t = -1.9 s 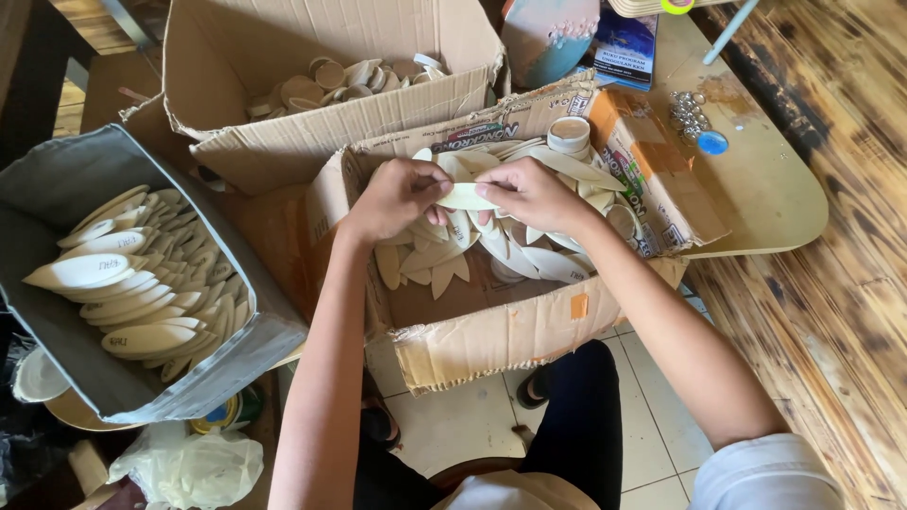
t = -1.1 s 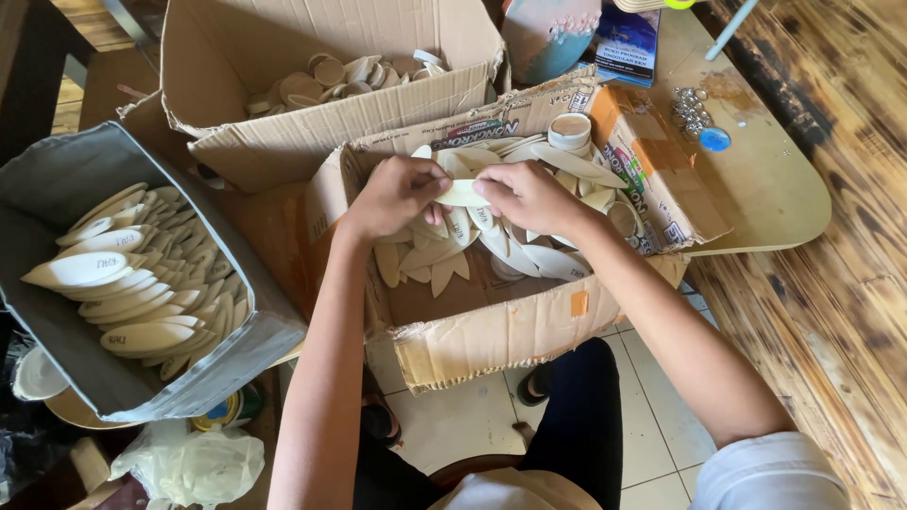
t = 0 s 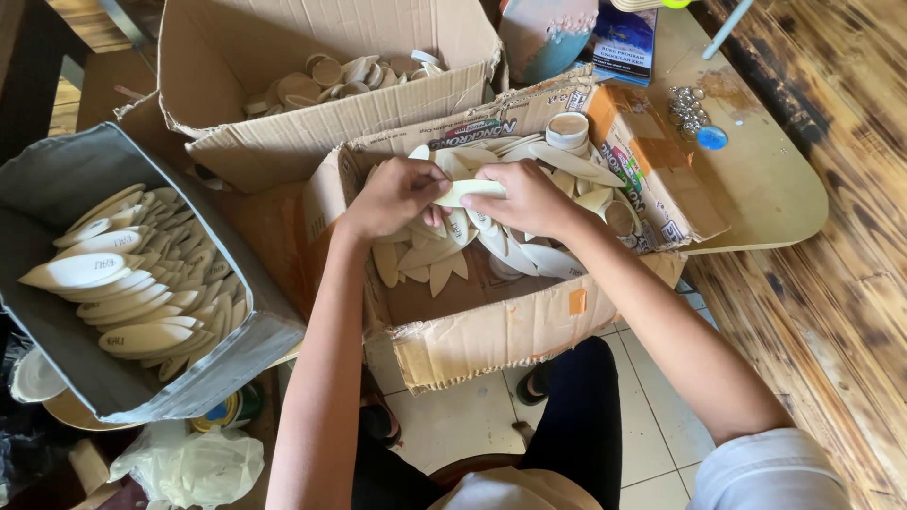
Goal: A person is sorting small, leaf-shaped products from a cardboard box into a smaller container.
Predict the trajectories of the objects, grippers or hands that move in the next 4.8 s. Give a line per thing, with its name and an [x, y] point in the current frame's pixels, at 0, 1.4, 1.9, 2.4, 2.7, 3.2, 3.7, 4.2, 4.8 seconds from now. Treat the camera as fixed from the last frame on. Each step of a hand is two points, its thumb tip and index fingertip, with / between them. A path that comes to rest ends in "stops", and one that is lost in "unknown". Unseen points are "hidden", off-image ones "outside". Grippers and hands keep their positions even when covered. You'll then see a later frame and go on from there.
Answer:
cream leaf-shaped wooden piece: [468, 193] [463, 192] [463, 193] [465, 194] [464, 188] [463, 191] [472, 186] [471, 185] [470, 168]
left hand: [447, 188]/[454, 198] [444, 187]/[452, 195] [445, 187]/[452, 196] [445, 189]/[452, 198] [444, 187]/[448, 188] [455, 221]/[459, 195] [450, 201]/[457, 187] [441, 176]/[456, 185] [437, 183]/[455, 167]
right hand: [476, 196]/[482, 200] [486, 190]/[473, 206] [484, 189]/[473, 202] [482, 189]/[478, 206] [480, 190]/[471, 196] [475, 190]/[465, 189] [480, 201]/[470, 171] [478, 196]/[469, 167] [489, 177]/[486, 158]

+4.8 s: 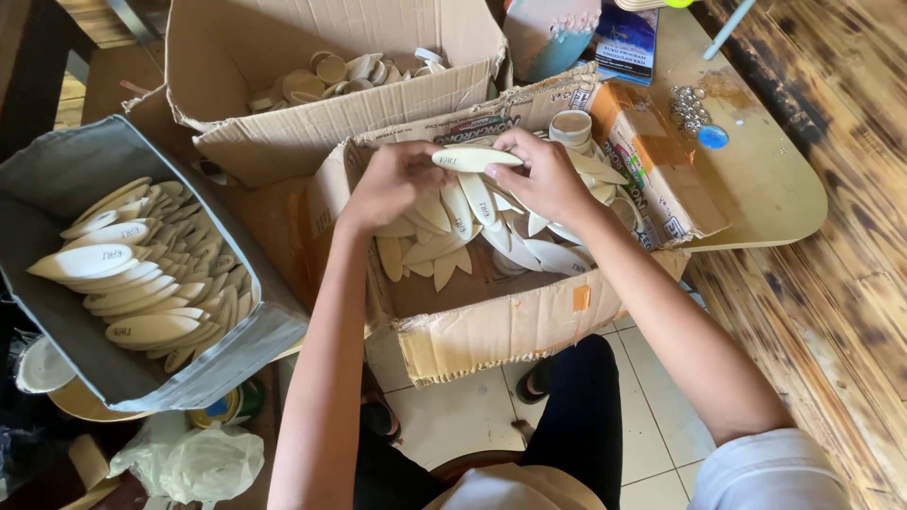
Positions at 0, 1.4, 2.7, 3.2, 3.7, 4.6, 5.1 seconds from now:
cream leaf-shaped wooden piece: [476, 159] hidden [149, 308] stops
cream leaf-shaped wooden piece: hidden hidden [485, 167] [475, 172] [478, 185] [481, 192] [498, 197]
left hand: [442, 175]/[460, 159] [424, 169]/[442, 165] [433, 170]/[440, 162] [449, 182]/[451, 172] [453, 192]/[455, 191] [458, 199]/[464, 202] [461, 204]/[468, 208]
right hand: [494, 170]/[491, 150] [158, 318]/[153, 292] [501, 201]/[507, 201] [503, 159]/[498, 171] [488, 187]/[484, 195] [498, 198]/[473, 183] [517, 214]/[494, 181]

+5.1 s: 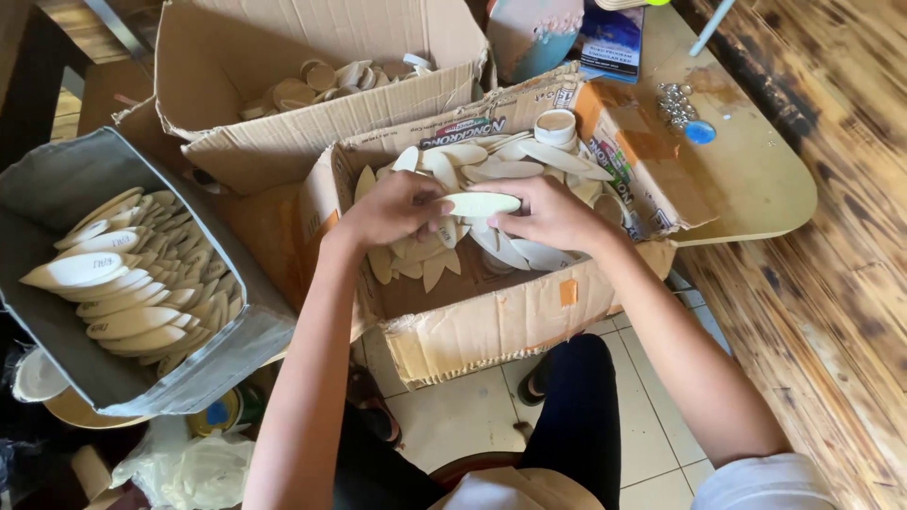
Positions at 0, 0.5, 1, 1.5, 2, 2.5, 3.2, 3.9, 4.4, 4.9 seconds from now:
right hand: [496, 220]/[474, 188] [473, 217]/[457, 200] [468, 213]/[461, 206] [465, 211]/[469, 208] [477, 183]/[480, 210] [487, 225]/[474, 213] [486, 224]/[474, 206] [478, 231]/[479, 226] [478, 201]/[487, 227] [489, 227]/[480, 227]

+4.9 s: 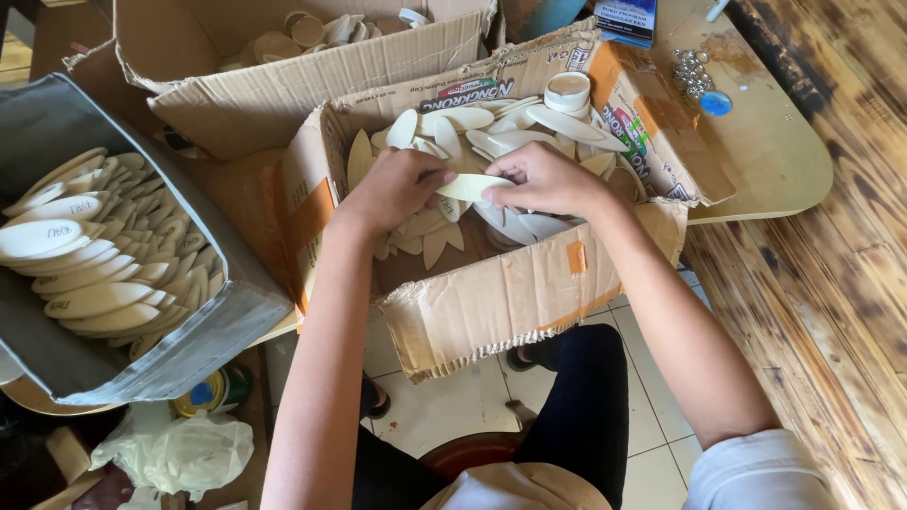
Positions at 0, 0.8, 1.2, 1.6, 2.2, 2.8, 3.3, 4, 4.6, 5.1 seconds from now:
cream leaf-shaped wooden piece: [475, 187] [471, 187] [473, 157] [478, 135] [413, 93] [189, 94] [149, 188] [105, 294] stops
cream leaf-shaped wooden piece: hidden hidden hidden hidden hidden hidden hidden hidden [444, 166] [461, 104]
left hand: [441, 178]/[451, 186] [452, 172]/[432, 200] [448, 152]/[429, 169] [432, 179]/[432, 162] [409, 111]/[418, 115] [417, 117]/[406, 124] [419, 132]/[416, 127] [427, 85]/[417, 96] [407, 76]/[406, 101] [444, 107]/[440, 100]
right hand: [494, 196]/[484, 197] [484, 189]/[504, 213] [488, 162]/[461, 137] [499, 137]/[493, 117] [416, 70]/[411, 17] [193, 129]/[180, 85] [60, 315]/[54, 285] [502, 138]/[494, 133] [452, 184]/[464, 169] [483, 104]/[465, 107]

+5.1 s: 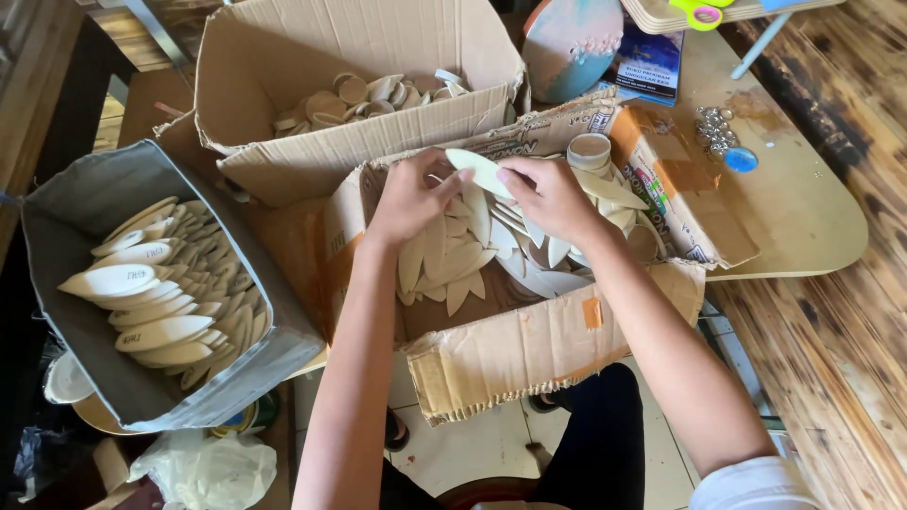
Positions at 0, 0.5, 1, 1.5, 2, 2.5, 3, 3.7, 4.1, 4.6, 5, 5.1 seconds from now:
cream leaf-shaped wooden piece: [482, 173] [478, 191] [477, 193] [478, 197] [484, 201] [481, 200] [481, 201] [489, 216] [482, 221] stops
left hand: [466, 176]/[463, 168] [465, 193]/[467, 191] [464, 194]/[465, 192] [463, 201]/[468, 201] [463, 207]/[469, 207] [463, 204]/[470, 206] [466, 205]/[470, 208] [465, 208]/[472, 203] [466, 201]/[474, 193] stops
right hand: [502, 173]/[486, 175] [492, 185]/[484, 194] [498, 191]/[479, 193] [488, 193]/[482, 201] [486, 214]/[488, 211] [488, 208]/[487, 212] [490, 196]/[491, 211] [497, 205]/[485, 210] [492, 213]/[488, 220] stops

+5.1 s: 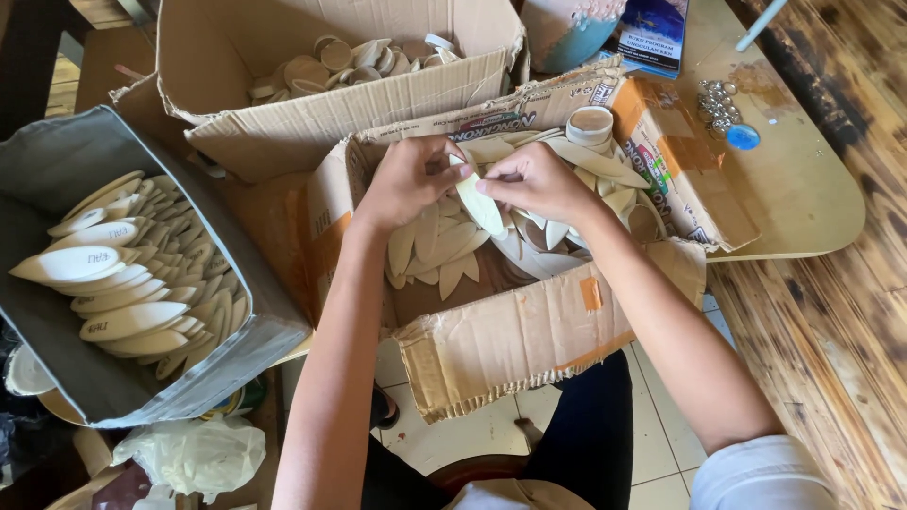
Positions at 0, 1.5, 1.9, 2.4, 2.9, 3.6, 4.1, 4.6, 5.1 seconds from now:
right hand: [488, 187]/[486, 200] [487, 169]/[471, 159] [483, 193]/[470, 184] [484, 197]/[475, 188] [478, 198]/[476, 189] [483, 196]/[476, 186] [481, 191]/[474, 184] [478, 183]/[477, 183] [494, 212]/[477, 193]

